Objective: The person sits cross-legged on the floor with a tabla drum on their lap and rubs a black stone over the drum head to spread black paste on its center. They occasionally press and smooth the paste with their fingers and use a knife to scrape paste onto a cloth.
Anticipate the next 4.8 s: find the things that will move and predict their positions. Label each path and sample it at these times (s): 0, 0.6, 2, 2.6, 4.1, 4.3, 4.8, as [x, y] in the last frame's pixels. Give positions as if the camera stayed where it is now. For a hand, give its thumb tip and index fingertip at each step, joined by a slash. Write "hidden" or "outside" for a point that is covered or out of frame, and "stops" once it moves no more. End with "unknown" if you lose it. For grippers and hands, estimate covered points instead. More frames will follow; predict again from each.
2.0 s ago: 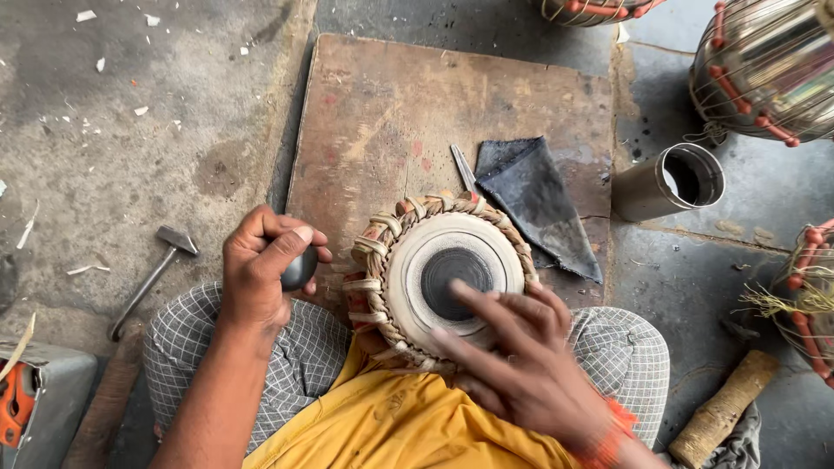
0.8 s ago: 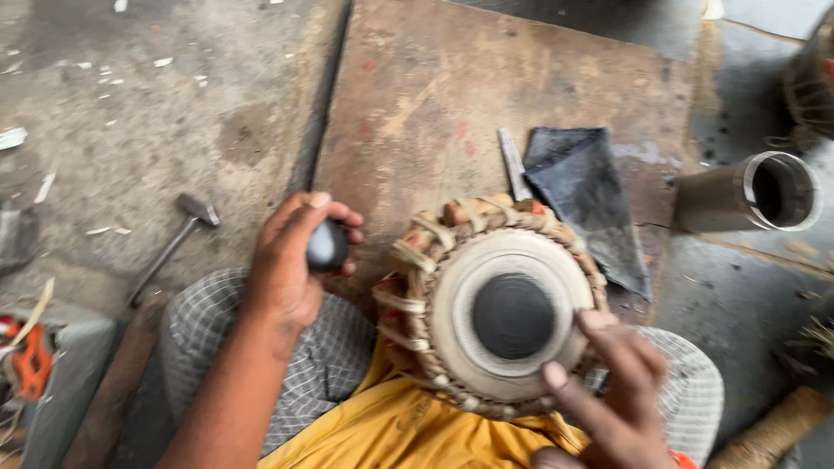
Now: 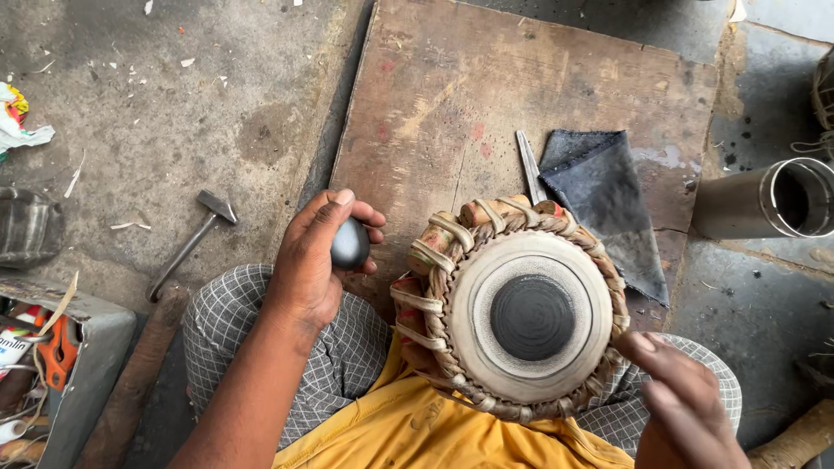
smooth black stone: [348, 244] [339, 233] [372, 279] [343, 266] [345, 257] stops
left hand: [339, 196]/[363, 215] [326, 187]/[354, 207] [414, 275]/[428, 238] [348, 213]/[369, 223] [354, 210]/[366, 209] [350, 214]/[362, 206] [349, 210]/[358, 201]
right hand: [646, 434]/[638, 381] [560, 425]/[556, 325] [578, 391]/[571, 299] [594, 439]/[581, 302] [510, 441]/[523, 329] [588, 465]/[561, 315] [520, 452]/[566, 352]

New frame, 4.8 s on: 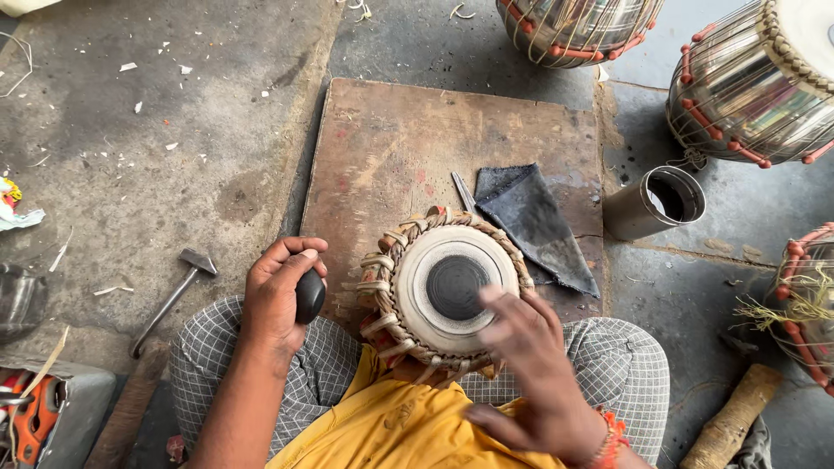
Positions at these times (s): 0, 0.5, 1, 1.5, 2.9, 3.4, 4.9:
small wooden tabla drum with leather straps: [450, 292] [450, 292] [450, 292] [451, 296] [436, 279] [426, 273] [441, 289]
left hand: [313, 254]/[320, 247] [315, 258]/[323, 251] [316, 261]/[324, 254] [314, 264]/[325, 254] [516, 273]/[521, 269] [499, 274]/[498, 271] [509, 264]/[494, 265]
right hand: [469, 417]/[488, 324] [501, 400]/[490, 319] [477, 413]/[463, 327] [479, 346]/[480, 272] [446, 364]/[514, 283] [483, 322]/[505, 283] [456, 360]/[522, 281]

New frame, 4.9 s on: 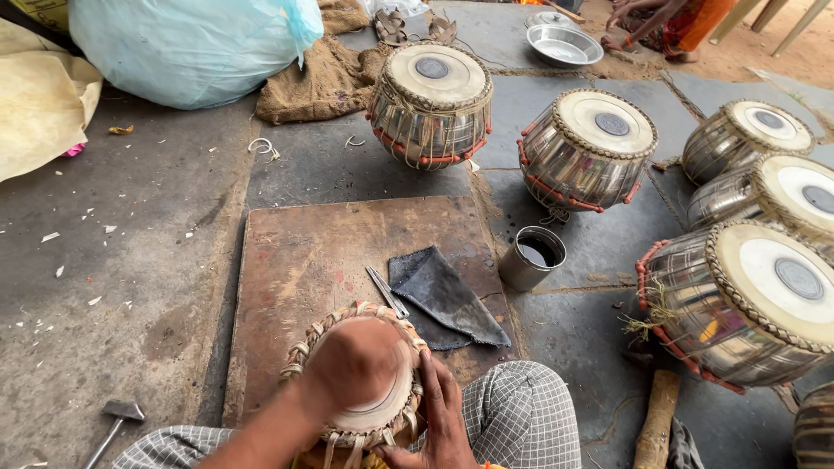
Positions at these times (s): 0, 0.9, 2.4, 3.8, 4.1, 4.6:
small wooden tabla drum with leather straps: [356, 382] [358, 378] [390, 379] [388, 368] [387, 368] [382, 385]
left hand: [404, 344]/[393, 347] [387, 315]/[376, 313] [380, 309]/[400, 300] [373, 307]/[394, 299] stops
right hand: [383, 448]/[427, 355] [381, 443]/[429, 351] [357, 358]/[371, 347] [358, 416]/[352, 392] [353, 407]/[349, 381] [353, 377]/[356, 362]

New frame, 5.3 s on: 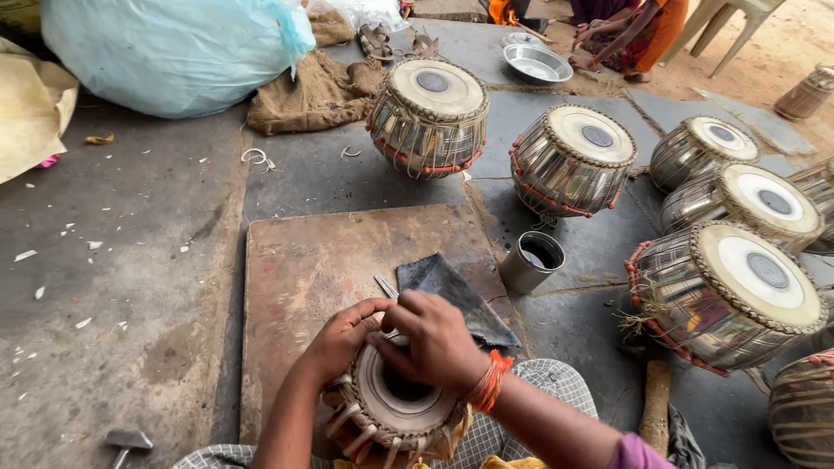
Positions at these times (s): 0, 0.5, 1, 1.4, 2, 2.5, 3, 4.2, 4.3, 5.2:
small wooden tabla drum with leather straps: [401, 393] [401, 380] [401, 394] [400, 399] [401, 398] [400, 380] [401, 375] [399, 376] [396, 396] [399, 374]
right hand: [377, 386]/[386, 364] [370, 420]/[380, 393] [381, 353]/[402, 346] [379, 378]/[379, 355] [378, 383]/[376, 355] [365, 420]/[376, 395] [393, 375]/[389, 354] [381, 421]/[367, 395] [386, 402]/[375, 371] [379, 420]/[376, 403]

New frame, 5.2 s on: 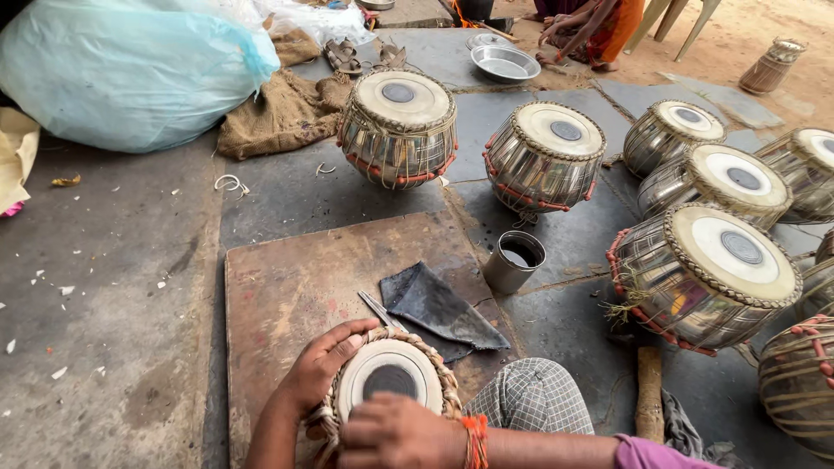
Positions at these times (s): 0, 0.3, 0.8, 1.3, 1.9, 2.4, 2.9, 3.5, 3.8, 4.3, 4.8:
small wooden tabla drum with leather straps: [387, 390] [386, 391] [388, 409] [390, 386] [388, 389] [386, 415] [389, 392] [379, 419] [383, 418] [387, 392] [382, 403]
right hand: [367, 441]/[362, 424] [356, 444]/[340, 420] [361, 399]/[366, 381] [361, 438]/[350, 424] [365, 427]/[355, 408] [347, 406]/[363, 387] [355, 453]/[340, 438] [342, 408]/[354, 387] [344, 406]/[350, 375] [348, 437]/[344, 412] [361, 424]/[359, 394]

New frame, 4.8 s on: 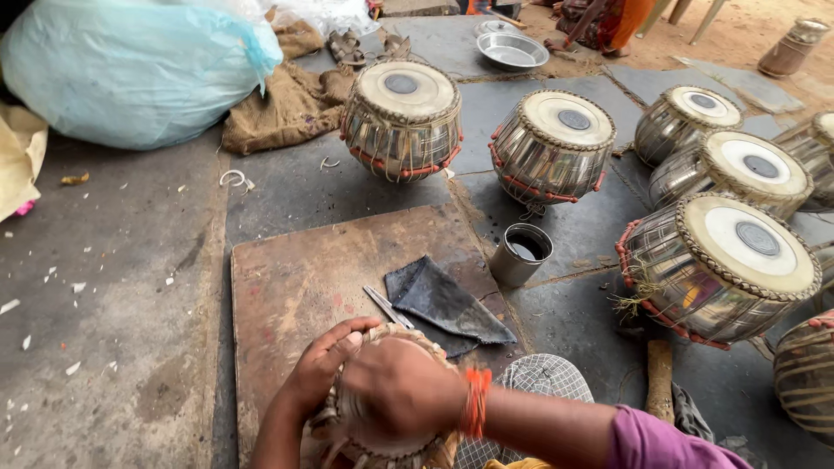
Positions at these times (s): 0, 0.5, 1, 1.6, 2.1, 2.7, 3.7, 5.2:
left hand: [357, 339]/[376, 326] [354, 341]/[373, 330] [346, 341]/[370, 333] [351, 347]/[366, 332] [349, 335]/[373, 328] [350, 331]/[372, 324] [347, 333]/[371, 327] [345, 323]/[360, 309]
right hand: [367, 418]/[364, 389] [356, 431]/[359, 411] [347, 445]/[346, 424] [340, 413]/[337, 391] [334, 433]/[326, 411] [345, 457]/[341, 436] [352, 448]/[342, 435] [347, 391]/[361, 374]

